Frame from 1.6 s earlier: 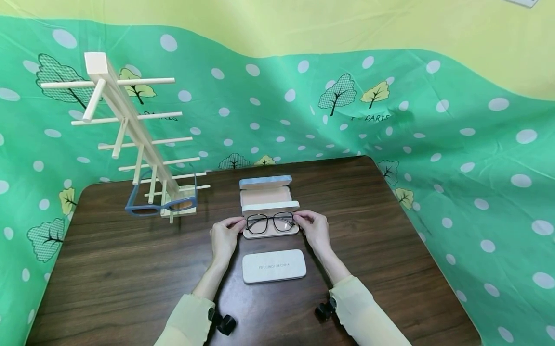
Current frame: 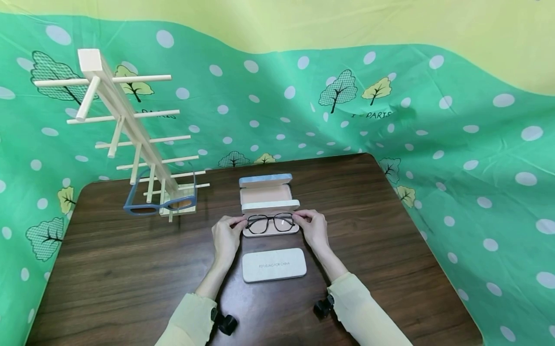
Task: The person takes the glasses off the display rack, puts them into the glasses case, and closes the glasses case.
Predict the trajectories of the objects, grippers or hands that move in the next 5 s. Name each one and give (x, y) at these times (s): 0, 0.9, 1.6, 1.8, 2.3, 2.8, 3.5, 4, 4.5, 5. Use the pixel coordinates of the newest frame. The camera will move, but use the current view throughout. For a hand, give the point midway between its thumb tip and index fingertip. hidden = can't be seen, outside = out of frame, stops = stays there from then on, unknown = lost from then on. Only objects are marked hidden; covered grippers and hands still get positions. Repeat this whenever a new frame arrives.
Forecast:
left hand: (254, 220) (245, 215) (245, 211) (244, 214) (245, 216) (246, 216) (254, 215) stops
right hand: (301, 216) (308, 211) (309, 205) (307, 207) (303, 206) stops

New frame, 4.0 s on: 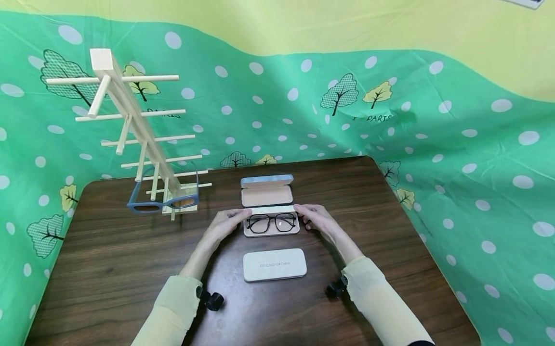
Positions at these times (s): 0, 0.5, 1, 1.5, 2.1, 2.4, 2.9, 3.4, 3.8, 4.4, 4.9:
left hand: (257, 212) (255, 212) (255, 214) (255, 215) (255, 217) (255, 219) (255, 220) (255, 224) stops
right hand: (302, 209) (302, 209) (303, 210) (302, 210) (303, 212) (303, 212) (303, 214) (303, 217) (302, 221) stops

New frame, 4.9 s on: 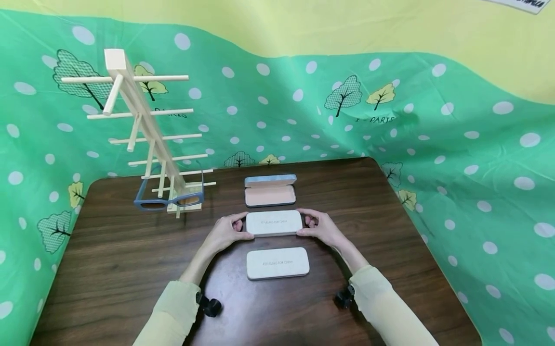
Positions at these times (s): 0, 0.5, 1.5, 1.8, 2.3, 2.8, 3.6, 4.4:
left hand: (260, 225) (258, 222) (233, 225) (222, 226) (207, 226) (192, 225) (162, 225) (142, 216)
right hand: (305, 223) (306, 219) (314, 208) (312, 203) (299, 196) (282, 193) (253, 190) (232, 194)

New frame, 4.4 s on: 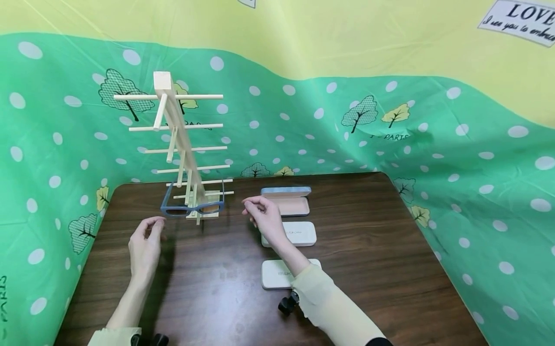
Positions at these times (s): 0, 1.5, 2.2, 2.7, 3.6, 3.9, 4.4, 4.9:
blue-framed glasses: (193, 209) (194, 209) (192, 208) (191, 212) (201, 223) (206, 225) (212, 229) (220, 229)
left hand: (167, 220) (168, 206) (169, 208) (166, 211) (174, 224) (180, 227) (187, 231) (195, 229)
right hand: (253, 203) (231, 204) (230, 203) (230, 206) (240, 211) (245, 212) (252, 214) (259, 216)

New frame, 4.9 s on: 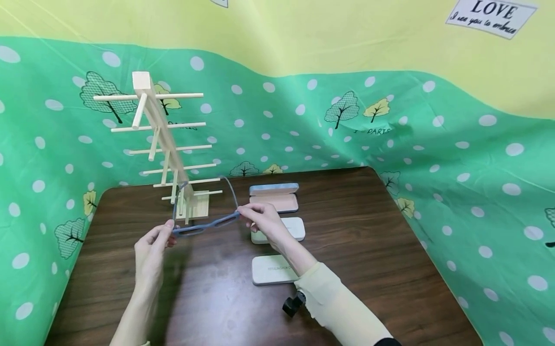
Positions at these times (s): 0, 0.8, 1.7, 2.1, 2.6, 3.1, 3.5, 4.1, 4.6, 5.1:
blue-framed glasses: (206, 227) (228, 220) (246, 214) (252, 213) (257, 213) stops
left hand: (181, 227) (206, 215) (222, 208) (229, 207) (232, 204) (235, 204) (237, 205) stops
right hand: (245, 212) (267, 208) (283, 203) (289, 200) (292, 198) stops

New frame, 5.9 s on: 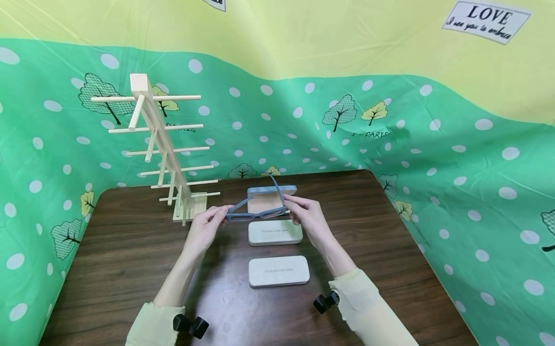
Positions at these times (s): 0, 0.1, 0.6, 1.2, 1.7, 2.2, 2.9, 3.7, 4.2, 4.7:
blue-framed glasses: (257, 216) (257, 216) (256, 216) (256, 216) (256, 217) (256, 216) (256, 217) (255, 216) (254, 215) (270, 275)
left hand: (237, 209) (237, 209) (237, 210) (237, 210) (238, 209) (237, 210) (237, 210) (237, 209) (236, 210) (257, 225)
right hand: (292, 200) (292, 200) (291, 200) (290, 202) (290, 202) (289, 202) (288, 205) (289, 207) (288, 208) (286, 219)

